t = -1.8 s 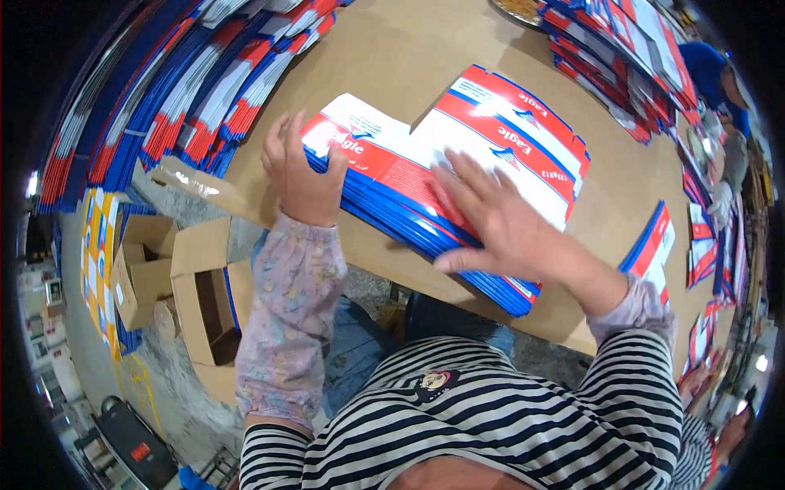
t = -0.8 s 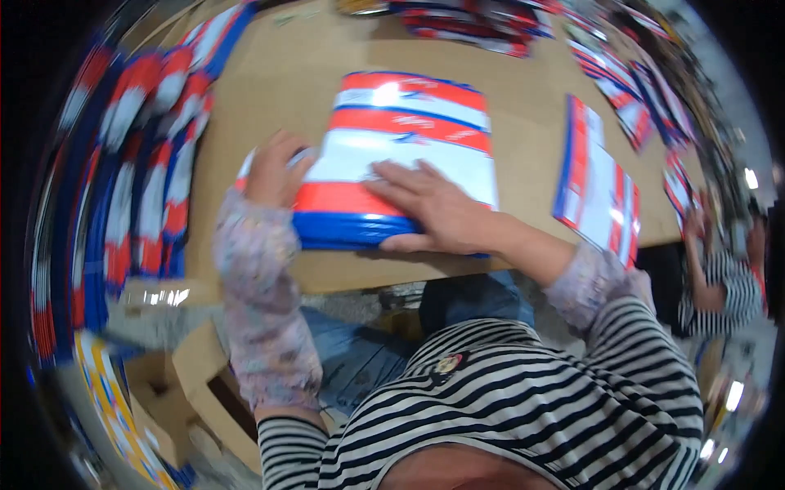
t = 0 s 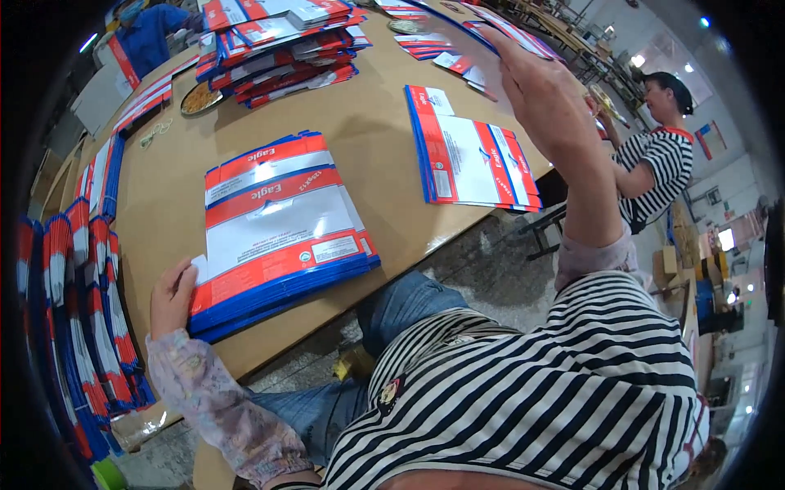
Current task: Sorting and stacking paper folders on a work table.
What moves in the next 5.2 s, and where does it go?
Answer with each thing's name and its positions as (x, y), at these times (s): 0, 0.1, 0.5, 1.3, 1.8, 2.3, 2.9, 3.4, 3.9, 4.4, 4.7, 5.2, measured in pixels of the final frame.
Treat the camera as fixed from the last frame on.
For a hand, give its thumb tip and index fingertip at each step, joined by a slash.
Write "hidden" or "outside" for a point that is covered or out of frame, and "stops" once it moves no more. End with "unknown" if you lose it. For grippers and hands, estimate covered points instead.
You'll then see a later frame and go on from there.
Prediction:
red, white and blue Eagle folder: (491, 43) (506, 71) (435, 154) (435, 154) (435, 154) hidden hidden hidden hidden hidden hidden hidden
red, white and blue Eagle folder: (280, 227) (280, 227) (272, 225) (257, 234) (322, 71) (419, 149) (419, 149) (419, 149) hidden hidden hidden hidden
red, white and blue Eagle folder: hidden hidden hidden hidden (260, 227) (258, 228) (239, 244) (247, 207) (449, 139) (352, 172) stops
red, white and blue Eagle folder: hidden hidden hidden hidden hidden hidden hidden hidden (252, 232) (241, 237) (237, 246) (448, 88)
left hand: (190, 269)/(187, 263) (204, 270)/(193, 257) (207, 259)/(200, 253) (195, 263)/(189, 258) (160, 261)/(162, 254) (205, 254)/(202, 244) (198, 257)/(192, 254) (169, 255)/(167, 249) (207, 259)/(203, 253) (198, 255)/(192, 246) (198, 249)/(193, 248) (192, 256)/(185, 245)
right hand: (499, 64)/(487, 28) (492, 92)/(489, 83) (394, 160)/(397, 132) (313, 288)/(284, 245) (439, 105)/(398, 71) (397, 190)/(394, 146) (327, 285)/(294, 239) (379, 167)/(337, 150) (441, 171)/(437, 145) (327, 290)/(295, 239) (338, 281)/(295, 249) (480, 132)/(457, 100)

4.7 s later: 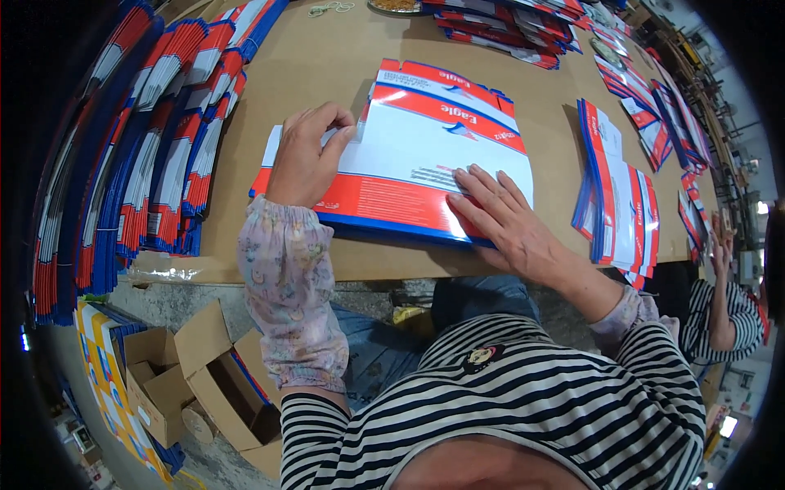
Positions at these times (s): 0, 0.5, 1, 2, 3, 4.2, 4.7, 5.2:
red, white and blue Eagle folder: (429, 159) (644, 143) (590, 180) hidden hidden hidden hidden hidden
red, white and blue Eagle folder: hidden (426, 148) (415, 150) (607, 167) (608, 170) hidden hidden hidden
red, white and blue Eagle folder: hidden hidden hidden (427, 149) (429, 131) (567, 147) stops
red, white and blue Eagle folder: hidden hidden hidden hidden hidden (409, 137) (421, 146) (444, 138)
left hand: (350, 132)/(344, 128) (329, 135)/(323, 121) (334, 139)/(326, 125) (326, 150)/(318, 137) (296, 125)/(288, 117) (346, 137)/(335, 121) (343, 140)/(324, 132) unknown
right hand: (472, 245)/(454, 193) (644, 196)/(643, 157) (462, 240)/(456, 162) (612, 214)/(612, 190) (521, 181)/(492, 146) (459, 201)/(451, 153) (469, 183)/(447, 154) (479, 180)/(455, 155)

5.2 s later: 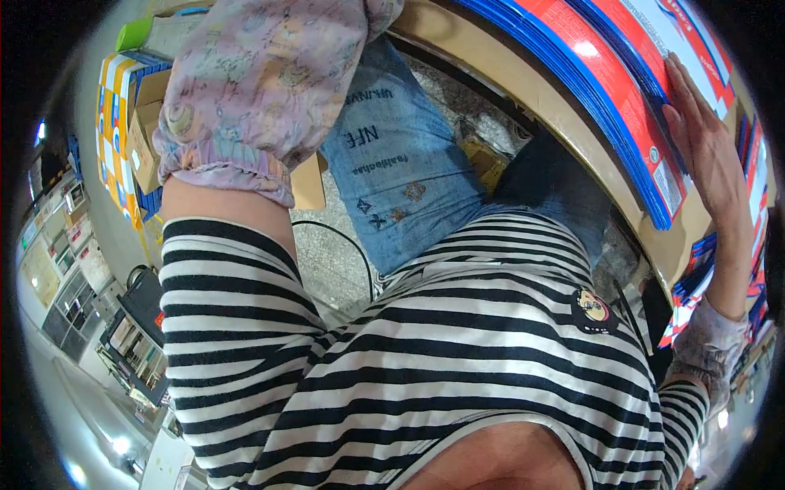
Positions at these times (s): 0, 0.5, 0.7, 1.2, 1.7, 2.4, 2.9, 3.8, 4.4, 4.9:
red, white and blue Eagle folder: (662, 37) (675, 28) outside hidden hidden (767, 243) stops
right hand: (671, 106)/(665, 60) (680, 105)/(666, 50) (656, 88)/(643, 33) (655, 78)/(643, 25) (654, 56)/(638, 5) (721, 200)/(740, 193) (646, 98)/(667, 65) (633, 92)/(641, 41) (612, 72)/(627, 12) unknown

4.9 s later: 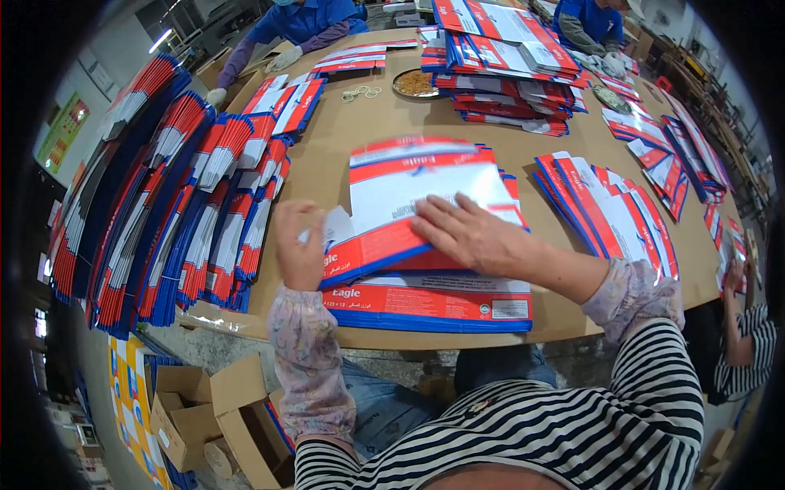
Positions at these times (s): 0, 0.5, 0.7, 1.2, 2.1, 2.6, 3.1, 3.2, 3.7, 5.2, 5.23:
red, white and blue Eagle folder: (411, 202) (378, 146) (381, 139) (389, 137) (389, 137) (389, 137) (389, 137) (389, 137) (389, 137) hidden hidden
red, white and blue Eagle folder: hidden (426, 225) (426, 225) (434, 227) (438, 231) (439, 230) (436, 223) (436, 221) (440, 239) (387, 128) (383, 139)
left hand: (314, 214)/(310, 212) (356, 250)/(347, 233) (361, 244)/(354, 225) (372, 239)/(365, 219) (376, 241)/(379, 228) (374, 235)/(374, 226) (368, 227)/(364, 226) (370, 229)/(366, 228) (382, 239)/(378, 238) (424, 217)/(404, 201) (426, 221)/(406, 202)
right hand: (448, 242)/(420, 219) (403, 161)/(387, 147) (408, 154)/(403, 143) (443, 280)/(424, 222) (447, 285)/(436, 247) (443, 289)/(435, 252) (436, 285)/(416, 257) (442, 285)/(421, 257) (495, 302)/(472, 256) (423, 160)/(399, 150) (426, 161)/(400, 154)

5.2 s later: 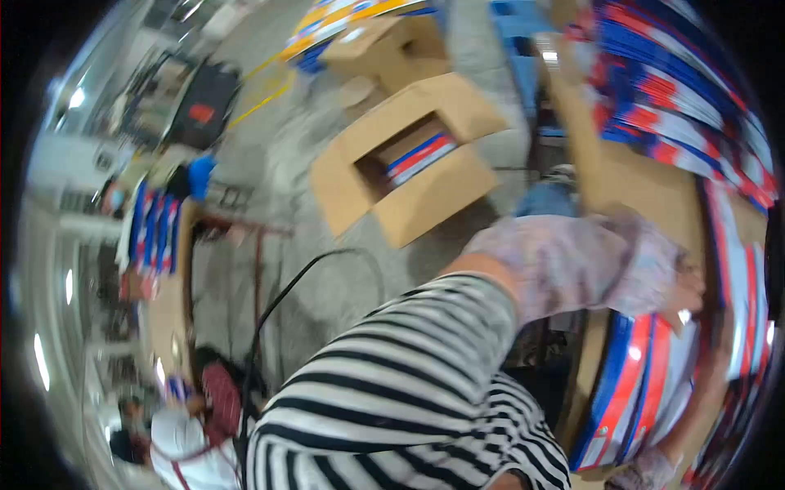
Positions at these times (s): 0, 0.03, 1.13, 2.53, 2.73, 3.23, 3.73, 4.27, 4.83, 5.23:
red, white and blue Eagle folder: (740, 288) (732, 282) (751, 305) hidden hidden hidden hidden hidden hidden hidden
red, white and blue Eagle folder: (669, 374) (669, 374) (689, 356) (729, 273) (729, 273) (729, 273) (729, 273) (729, 273) (729, 273) hidden
red, white and blue Eagle folder: hidden hidden hidden (655, 371) (654, 364) (653, 366) (646, 367) (647, 368) (665, 377) (737, 302)
left hand: (668, 332)/(682, 306) (666, 335)/(681, 309) (706, 254)/(711, 247) (665, 296)/(672, 289) (661, 291)/(666, 285) (673, 295)/(674, 287) (661, 294)/(662, 288) (666, 287)/(665, 282) (704, 295)/(703, 293) (685, 254)/(695, 242)
right hand: (712, 328)/(723, 302) (710, 329)/(720, 303) (654, 409)/(680, 374) (584, 387)/(644, 343) (590, 381)/(642, 352) (595, 384)/(644, 355) (591, 383)/(633, 363) (586, 382)/(637, 363) (599, 412)/(637, 398) (707, 355)/(727, 324)

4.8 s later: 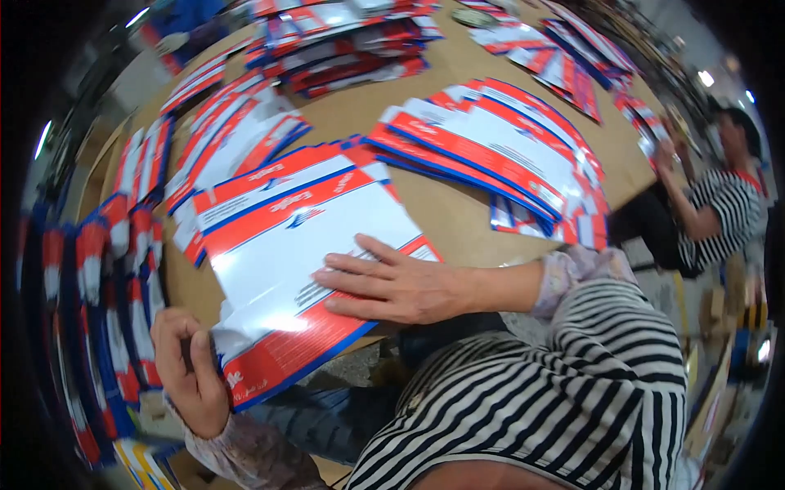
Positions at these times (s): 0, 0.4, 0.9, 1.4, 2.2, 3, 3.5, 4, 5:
red, white and blue Eagle folder: (307, 263) (224, 180) (227, 176) (227, 176) (227, 176) (227, 176) hidden hidden hidden
red, white and blue Eagle folder: hidden (302, 274) (302, 274) (297, 273) (298, 285) (306, 282) (227, 157) stops
left hand: (199, 333)/(197, 338) (195, 346)/(183, 340) (277, 304)/(255, 286) (252, 313)/(240, 305) (232, 322)/(227, 319) (230, 309)/(222, 314) (260, 309)/(250, 295) (269, 305)/(253, 286) (259, 314)/(250, 316)
right hand: (375, 313)/(330, 304) (284, 185)/(238, 195) (275, 209)/(254, 176) (370, 331)/(318, 292) (355, 336)/(317, 293) (361, 330)/(307, 320) (256, 166)/(229, 165) (374, 331)/(315, 285) (377, 339)/(325, 310)

